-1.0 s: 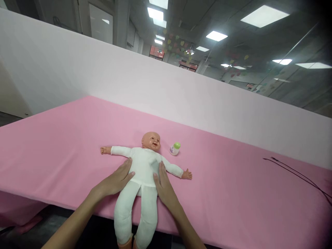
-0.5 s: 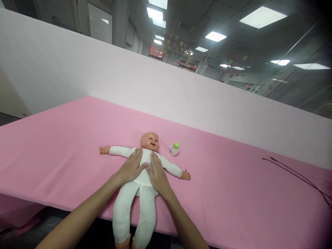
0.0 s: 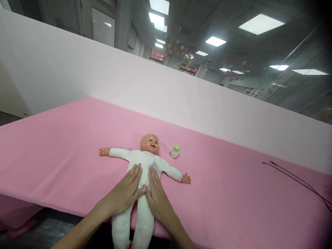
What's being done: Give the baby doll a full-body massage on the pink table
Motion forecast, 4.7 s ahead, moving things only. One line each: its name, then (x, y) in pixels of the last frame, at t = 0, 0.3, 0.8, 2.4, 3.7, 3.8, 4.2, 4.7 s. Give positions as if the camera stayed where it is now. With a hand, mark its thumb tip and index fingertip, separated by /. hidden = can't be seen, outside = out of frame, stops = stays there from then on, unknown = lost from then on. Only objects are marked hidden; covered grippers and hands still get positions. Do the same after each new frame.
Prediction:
baby doll in white outfit: (143, 173) (143, 174) (143, 173) (144, 166) (145, 164) stops
left hand: (144, 187)/(143, 168) (146, 166)/(141, 154) (146, 186)/(146, 167) outside/(132, 233) (106, 216)/(109, 208) (106, 216)/(109, 208) (131, 166)/(131, 162) (112, 196)/(111, 189)
right hand: (145, 185)/(149, 168) (149, 168)/(153, 157) (144, 183)/(148, 167) (176, 165)/(179, 169) (181, 158)/(178, 160) (181, 157)/(177, 158) (161, 162)/(159, 161) (177, 156)/(174, 158)

